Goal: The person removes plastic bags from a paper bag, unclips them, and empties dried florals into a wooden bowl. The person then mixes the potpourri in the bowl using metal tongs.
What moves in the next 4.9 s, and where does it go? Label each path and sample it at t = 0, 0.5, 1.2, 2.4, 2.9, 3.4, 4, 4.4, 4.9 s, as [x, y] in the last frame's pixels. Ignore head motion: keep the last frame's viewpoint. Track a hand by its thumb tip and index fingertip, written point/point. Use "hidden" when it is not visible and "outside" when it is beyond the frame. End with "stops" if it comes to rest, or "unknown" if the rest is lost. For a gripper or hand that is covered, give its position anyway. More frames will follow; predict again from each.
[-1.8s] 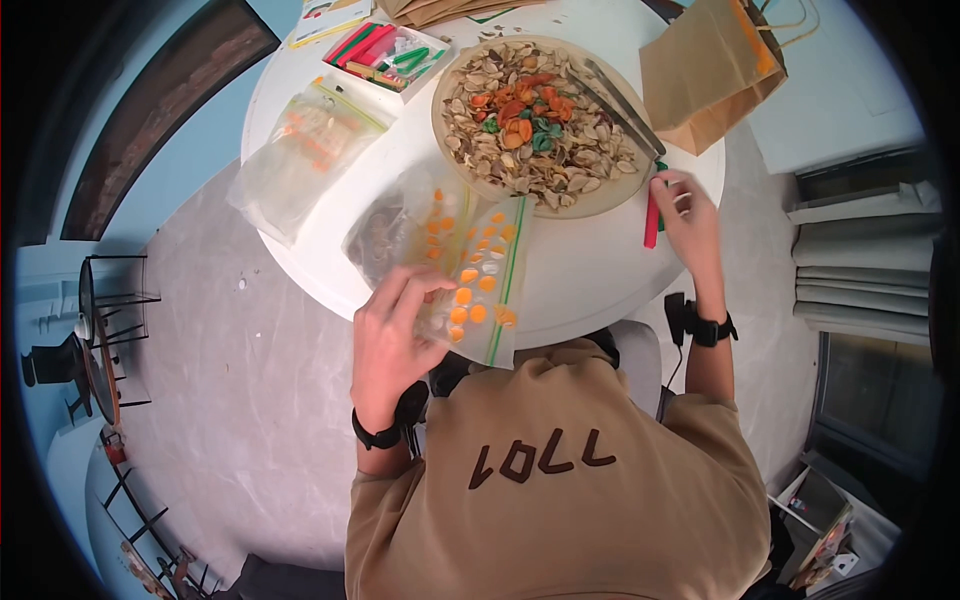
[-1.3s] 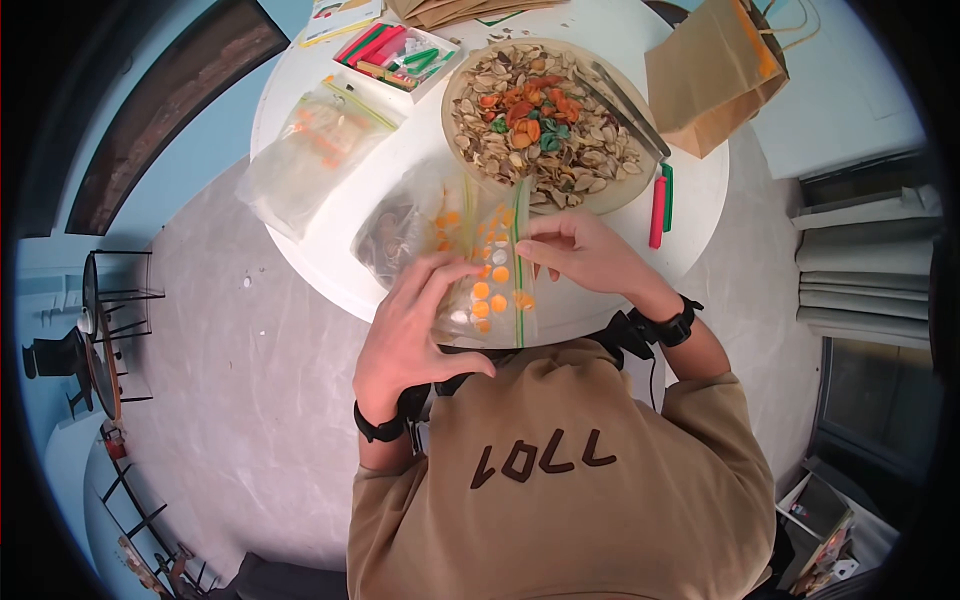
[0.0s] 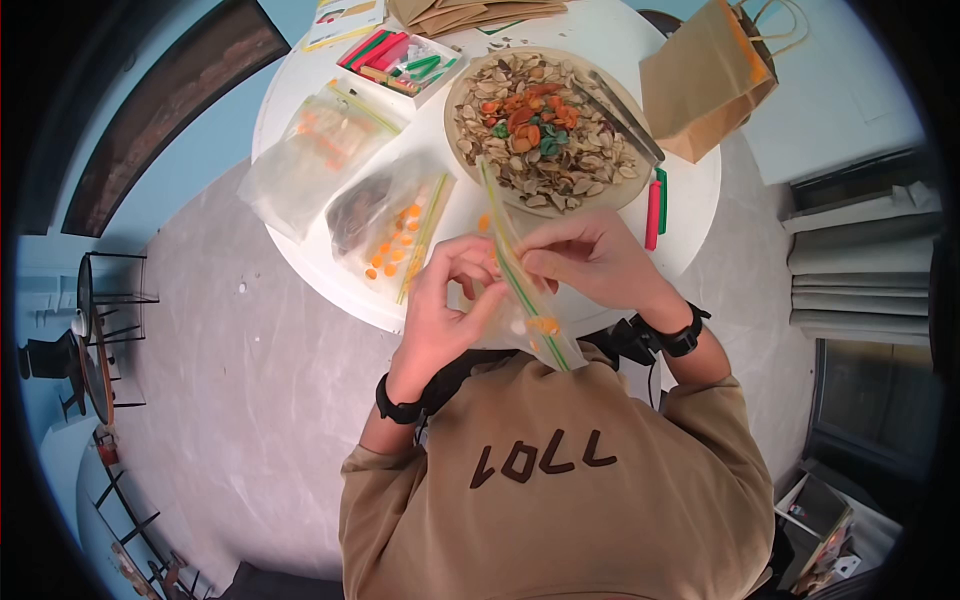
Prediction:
zip bag of yellow dried florals: [513, 285] [516, 291] [520, 292] [515, 302] [513, 296] [515, 298] [518, 261] [524, 254] [517, 245]
left hand: [504, 286]/[488, 246] [494, 271]/[487, 260] [512, 280]/[502, 259] [496, 284]/[488, 272] [518, 306]/[499, 274] [510, 295]/[494, 275] [468, 288]/[451, 287] [458, 292]/[437, 293] [480, 298]/[453, 285]
right hand: [526, 263]/[511, 260] [522, 280]/[509, 266] [529, 272]/[509, 249] [519, 293]/[491, 262] [531, 293]/[501, 230] [521, 291]/[492, 231] [571, 252]/[558, 184] [608, 215]/[607, 162] [518, 290]/[532, 287]

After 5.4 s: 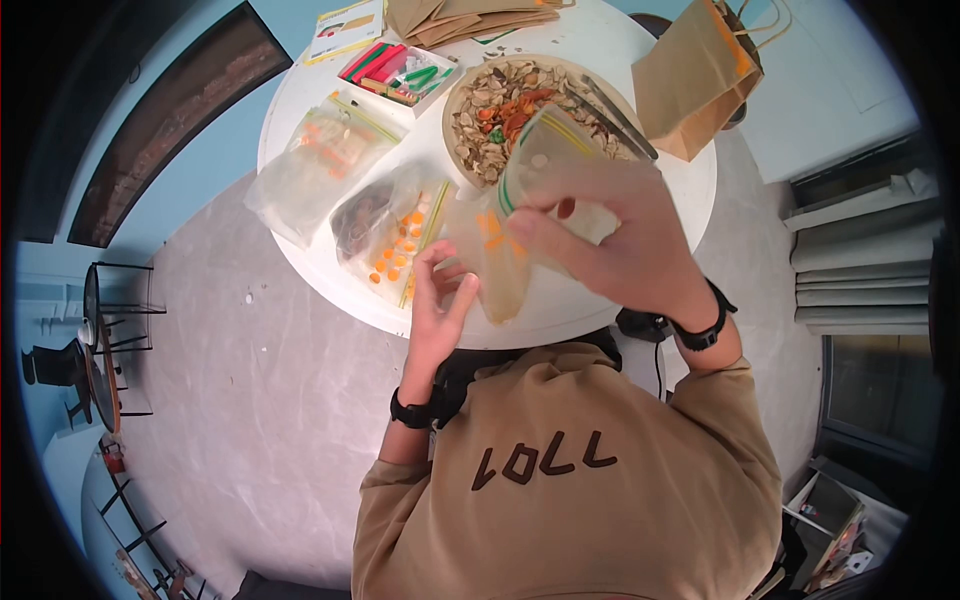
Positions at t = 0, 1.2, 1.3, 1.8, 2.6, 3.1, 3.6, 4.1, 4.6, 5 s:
zip bag of yellow dried florals: [513, 217] [482, 101] [482, 101] [476, 108] [491, 122] [492, 125] [494, 107] [502, 88] [507, 78] [519, 74]
left hand: [481, 279]/[453, 247] [415, 122]/[414, 118] [410, 111]/[411, 110] [418, 74]/[415, 80] [446, 76]/[444, 80] [439, 88]/[444, 87] [465, 64]/[450, 40] [499, 37]/[488, 4] [522, 22]/outside [561, 13]/outside
right hand: [521, 225]/[524, 215] [598, 47]/[578, 45] [598, 56]/[579, 52] [589, 89]/[579, 80] [586, 110]/[568, 93] [581, 121]/[570, 79] [587, 115]/[581, 72] [594, 113]/[589, 82] [590, 110]/[582, 81] [587, 108]/[573, 80]

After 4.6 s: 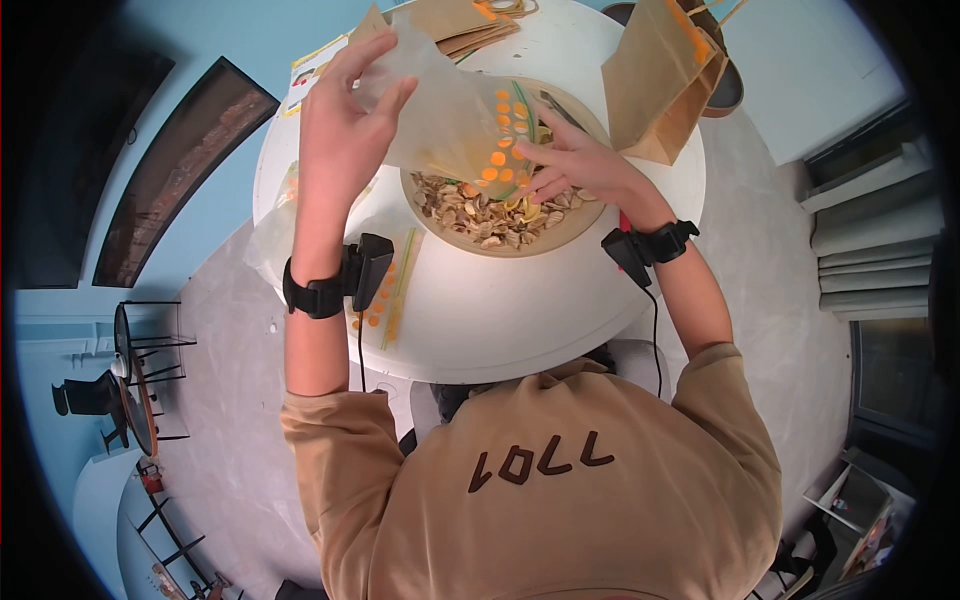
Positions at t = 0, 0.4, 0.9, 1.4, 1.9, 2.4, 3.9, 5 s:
zip bag of yellow dried florals: [450, 115] [458, 111] [471, 102] [446, 103] [489, 136] [525, 216] [295, 219] [295, 219]
zip bag of brown dried pods: [393, 277] [393, 277] [393, 277] [393, 277] [393, 277] [393, 277] [393, 277] [355, 279]
red and green bag clips: [626, 222] [626, 222] [626, 222] [626, 222] [626, 222] hidden [614, 218] [637, 246]
left hand: [412, 79]/[396, 38] [431, 66]/[422, 16] [448, 79]/[442, 3] [374, 82]/[346, 38] [363, 149]/[359, 119] [432, 243]/[416, 197] [254, 243]/[235, 242] [378, 337]/[372, 304]
right hand: [517, 146]/[522, 107] [514, 144]/[511, 108] [506, 141]/[497, 106] [532, 123]/[524, 88] [590, 123]/[588, 70] [611, 216]/[611, 160] [616, 240]/[609, 219] [642, 258]/[646, 233]

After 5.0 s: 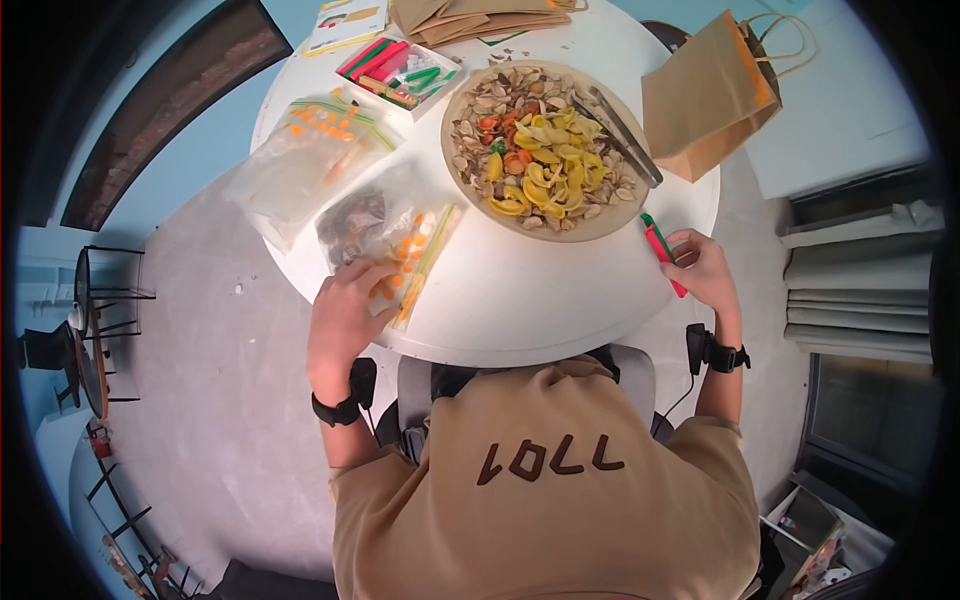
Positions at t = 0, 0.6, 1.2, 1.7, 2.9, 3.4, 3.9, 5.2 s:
zip bag of brown dried pods: [387, 240] [385, 248] [381, 239] [381, 247] [459, 195] [486, 187] [445, 165] [530, 102]
red and green bag clips: [663, 253] [567, 138] [384, 58] [392, 66] stops
left hand: [392, 309]/[392, 272] [410, 309]/[409, 286] [407, 304]/[402, 298] [408, 302]/[395, 297] [425, 284]/[407, 257] [456, 291]/[440, 240] [377, 214]/[371, 209] [528, 32]/[498, 30]
right hand: [667, 265]/[672, 243] [579, 153]/[575, 117] [409, 71]/[409, 43] [417, 64]/[409, 46] [465, 273]/[507, 264] [492, 287]/[521, 272] [545, 181]/[557, 172] [588, 143]/[576, 132]

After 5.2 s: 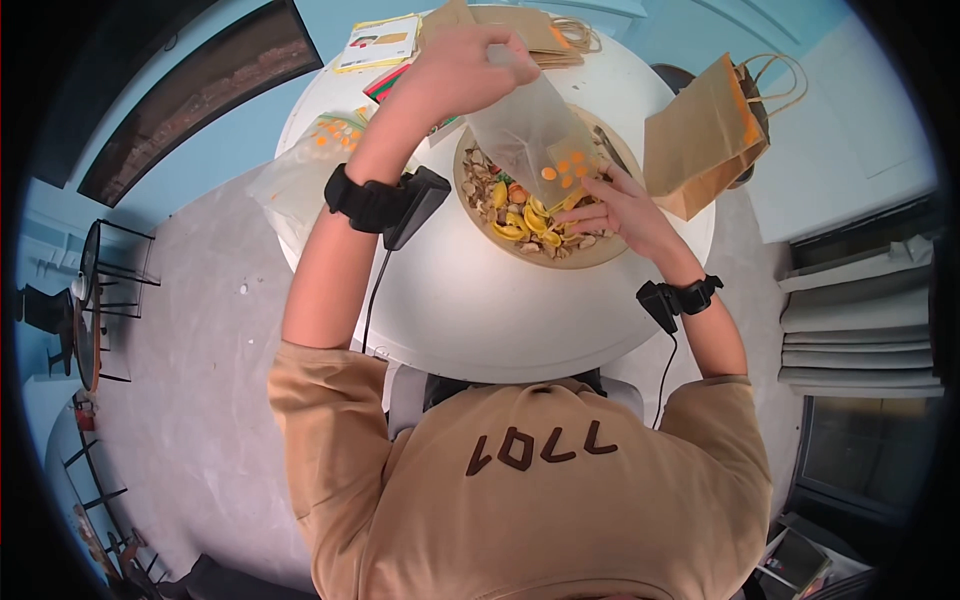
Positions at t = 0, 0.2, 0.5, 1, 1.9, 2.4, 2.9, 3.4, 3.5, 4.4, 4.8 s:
zip bag of brown dried pods: [533, 135] [539, 136] [543, 137] [565, 139] [555, 117] [528, 90] [522, 76] [510, 89] [504, 88] [330, 165] [338, 160]
left hand: [535, 73]/[510, 70] [554, 70]/[529, 61] [552, 69]/[549, 58] [611, 48]/[596, 47] [584, 30]/[575, 20] [486, 15]/[479, 12] [467, 20]/outside [442, 45]/[471, 1] [440, 48]/[464, 0] [273, 173]/[254, 161] [301, 138]/[283, 104]
right hand: [584, 176]/[575, 166] [585, 178]/[575, 171] [581, 177]/[569, 168] [574, 177]/[564, 167] [580, 164]/[569, 154] [587, 168]/[572, 159] [607, 149]/[578, 126] [629, 102]/[588, 87] [630, 98]/[594, 84] [658, 143]/[622, 132] [661, 160]/[631, 149]

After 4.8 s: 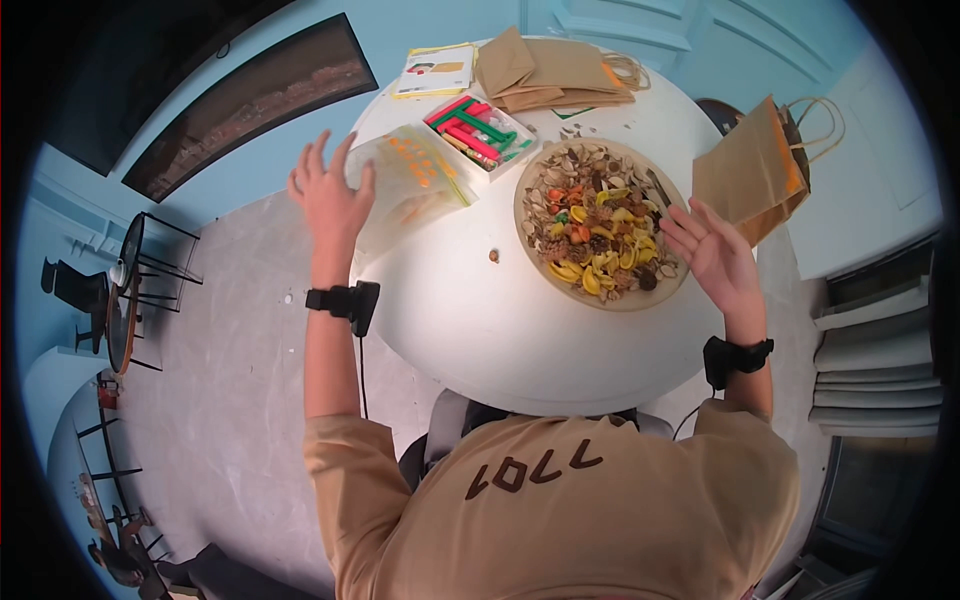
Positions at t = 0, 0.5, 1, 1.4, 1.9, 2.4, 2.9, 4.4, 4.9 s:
metal tongs: [660, 192] [660, 192] [660, 192] [660, 192] [660, 192] [660, 192] [679, 213] [640, 235] [663, 193]
small brown dried pod: [494, 255] [494, 255] [495, 253] [508, 237] hidden hidden hidden hidden hidden
left hand: [365, 166]/[348, 131] [403, 205]/[384, 182] [493, 258]/[492, 242] [508, 240]/[504, 228] [542, 217]/[538, 196] [522, 254]/[513, 225] [526, 268]/[515, 226] stops
right hand: [710, 212]/[683, 198] [727, 278]/[707, 260] [719, 303]/[702, 287] [718, 320]/[705, 306] [709, 312]/[699, 301] [717, 279]/[716, 259] [693, 263]/[707, 233] [671, 281]/[667, 251] [688, 244]/[690, 216]

